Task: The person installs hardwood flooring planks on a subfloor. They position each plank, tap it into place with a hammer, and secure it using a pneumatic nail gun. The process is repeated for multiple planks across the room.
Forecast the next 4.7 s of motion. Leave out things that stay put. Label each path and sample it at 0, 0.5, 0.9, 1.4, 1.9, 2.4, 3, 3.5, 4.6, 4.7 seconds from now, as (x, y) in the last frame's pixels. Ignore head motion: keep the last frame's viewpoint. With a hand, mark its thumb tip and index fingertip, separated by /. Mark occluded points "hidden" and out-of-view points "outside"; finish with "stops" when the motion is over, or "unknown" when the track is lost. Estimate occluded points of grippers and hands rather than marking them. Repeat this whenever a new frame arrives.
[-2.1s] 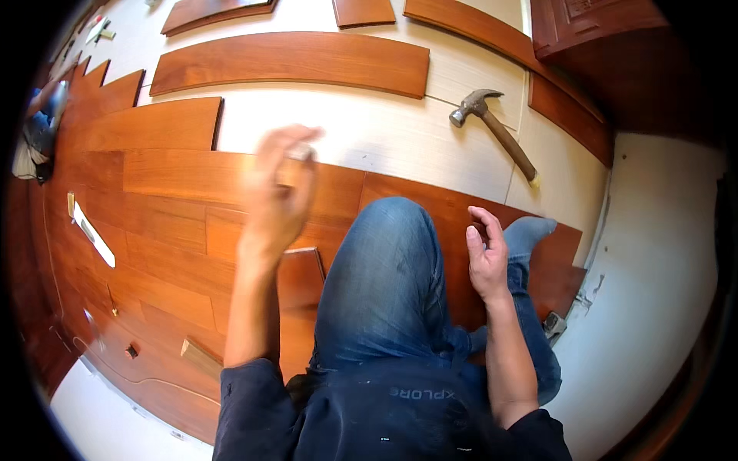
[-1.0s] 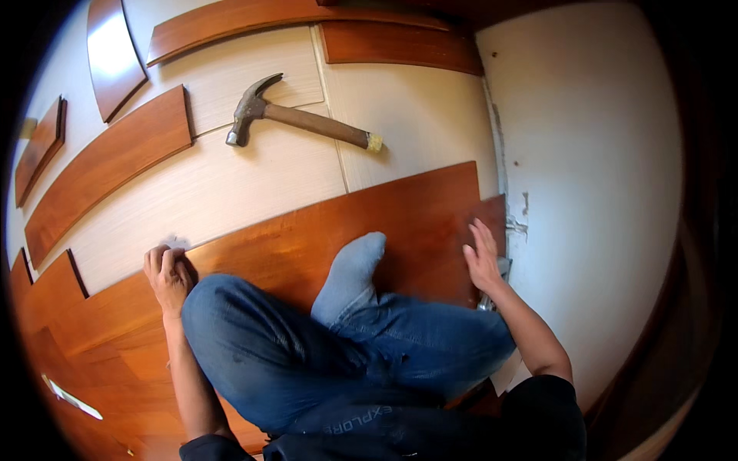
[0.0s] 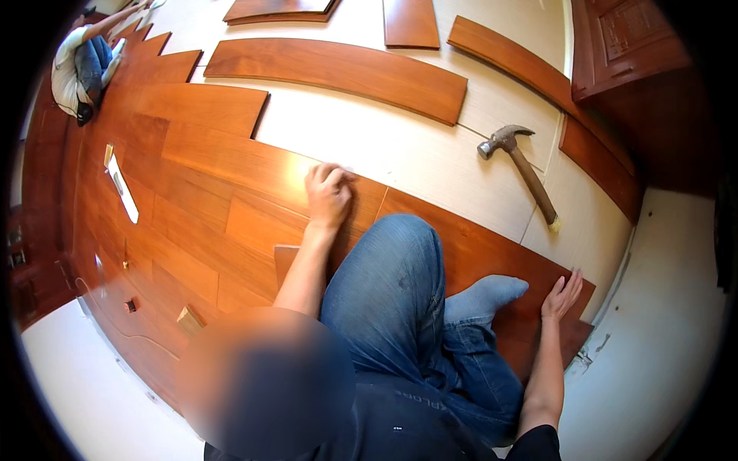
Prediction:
reddish hardwood plank: (490, 254) (490, 254) (490, 254) (490, 254) (490, 254) (490, 254) (488, 237) (507, 236) (210, 238) (209, 230)
small square hardwood offcut: (288, 265) (296, 269) (231, 239) (244, 241) stops
left hand: (341, 181)/(350, 179) (347, 283)/(331, 242) (306, 226)/(297, 191) (348, 236)/(352, 238) (315, 233)/(316, 238) (304, 246)/(306, 247) (297, 256)/(299, 254) (338, 249)/(342, 249) (138, 217)/(160, 201) (140, 224)/(160, 214)
right hand: (563, 278)/(577, 268) (576, 273)/(591, 268) (555, 316)/(568, 306) (550, 340)/(559, 329) (599, 281)/(611, 271) (558, 343)/(571, 324) (600, 218)/(612, 209) (533, 273)/(539, 216) (465, 361)/(487, 330) (489, 346)/(508, 323)

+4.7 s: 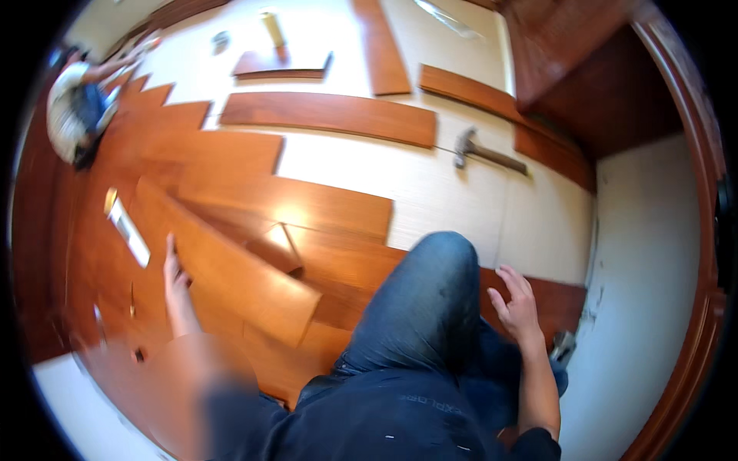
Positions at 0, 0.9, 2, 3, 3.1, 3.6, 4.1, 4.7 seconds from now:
reddish hardwood plank: (219, 262) (211, 300) hidden hidden hidden hidden hidden hidden
reddish hardwood plank: (329, 114) (329, 114) (346, 155) (442, 230) (441, 231) (435, 229) (429, 229) (446, 223)
left hand: (167, 236)/(185, 231) (189, 232)/(179, 230) (314, 141)/(347, 106) (412, 237)/(452, 211) (409, 238)/(450, 211) (402, 241)/(440, 201) (386, 230)/(421, 191) (405, 221)/(440, 191)
right hand: (490, 292)/(499, 272) (459, 266)/(456, 249) (531, 279)/(544, 270) (572, 291)/(577, 289) (579, 293)/(586, 290) (576, 281)/(583, 283) (581, 253)/(590, 254) (533, 194)/(541, 186)

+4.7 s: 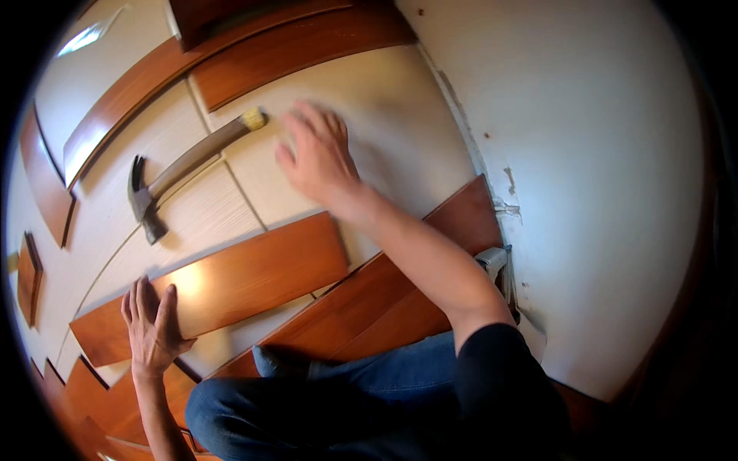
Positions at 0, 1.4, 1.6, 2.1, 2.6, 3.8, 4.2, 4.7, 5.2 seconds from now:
reddish hardwood plank: (213, 290) (271, 284) (269, 288) (296, 287) (297, 287) (287, 287) stops
small square hardwood offcut: (165, 433) (165, 433) (165, 433) (165, 433) (165, 433) (165, 433) (164, 426) (138, 285) (157, 268)
left hand: (182, 339)/(165, 288) (163, 313)/(168, 315) (159, 308)/(166, 312) (153, 312)/(164, 317) (153, 314)/(163, 320) (156, 394)/(147, 394) (167, 399)/(144, 414) (156, 249)/(117, 237) (157, 238)/(122, 244)
right hand: (275, 148)/(285, 118) (377, 174)/(395, 177) (380, 177)/(393, 178) (364, 186)/(374, 187) (361, 192)/(369, 193) (350, 278)/(353, 236) (348, 275)/(353, 239) (344, 291)/(351, 256) (345, 296)/(352, 260)

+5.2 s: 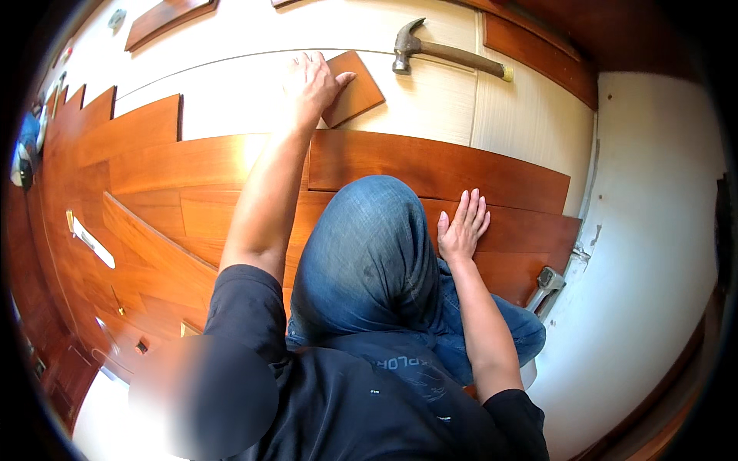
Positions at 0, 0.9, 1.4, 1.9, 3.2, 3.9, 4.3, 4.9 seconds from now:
claw hammer with wooden handle: (447, 53) (447, 53) (446, 53) (458, 38) (465, 61) (470, 41) (468, 55) (533, 126)
small square hardwood offcut: (348, 89) (366, 101) (372, 100) (370, 100) (375, 102) (383, 101) (388, 100) (416, 99)
left hand: (356, 74)/(313, 57) (379, 101)/(345, 66) (374, 92)/(344, 67) (378, 95)/(341, 70) (379, 98)/(356, 73) (382, 102)/(356, 72) (387, 106)/(360, 72) (427, 88)/(434, 71)
right hand: (444, 215)/(468, 193) (443, 215)/(468, 193) (463, 83)/(466, 55) (439, 42)/(438, 33) (447, 58)/(441, 46) (445, 52)/(442, 46) (448, 56)/(443, 50) (522, 122)/(527, 111)

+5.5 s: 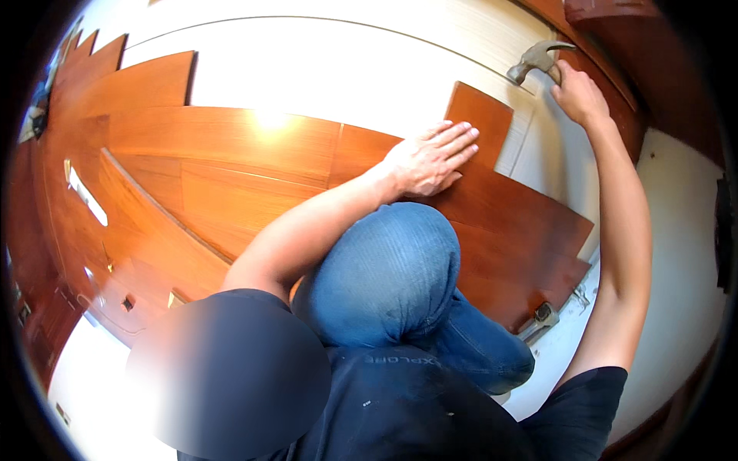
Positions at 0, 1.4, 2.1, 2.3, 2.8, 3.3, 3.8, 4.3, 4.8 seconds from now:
claw hammer with wooden handle: (570, 90) (554, 95) (551, 130) (570, 239) (540, 363) (530, 380) (524, 376) (526, 371) (527, 370)
small square hardwood offcut: (476, 126) (478, 126) (472, 128) (492, 135) (471, 138) stops
left hand: (459, 177)/(476, 145) (456, 174)/(474, 146) (458, 176)/(478, 156) (457, 180)/(473, 163) (285, 135)/(288, 110) (329, 117)/(343, 114) (307, 127)/(317, 123) (296, 128)/(312, 126) (311, 134)/(320, 133)
right hand: (558, 89)/(560, 73) (540, 90)/(534, 76) (544, 128)/(546, 109) (545, 228)/(554, 207) (547, 346)/(548, 348) (541, 357)/(537, 362) (535, 349)/(532, 353) stops

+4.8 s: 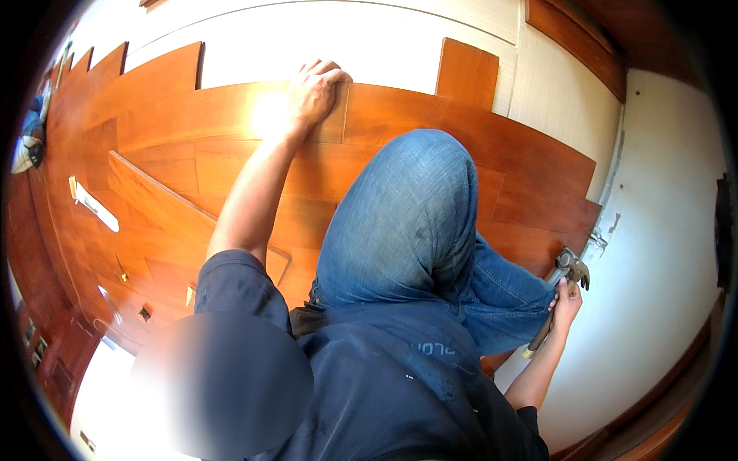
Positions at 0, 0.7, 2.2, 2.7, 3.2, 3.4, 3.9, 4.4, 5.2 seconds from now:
claw hammer with wooden handle: (558, 305) (562, 304) (562, 305) (562, 304) (562, 303) (565, 299) (572, 286) (572, 285) (595, 257)
left hand: (338, 80)/(345, 79) (339, 78)/(351, 76) (346, 80)/(358, 78) (345, 78)/(357, 76) (343, 76)/(355, 76) (343, 76)/(355, 77) (361, 74)/(366, 78) (358, 74)/(363, 77) (343, 90)/(353, 90)
right hand: (565, 278)/(562, 287) (567, 275)/(564, 285) (566, 276)/(564, 286) (567, 275)/(565, 286) (566, 275)/(563, 284) (568, 273)/(567, 282) (571, 264)/(568, 276) (571, 264)/(569, 275) (592, 240)/(591, 235)

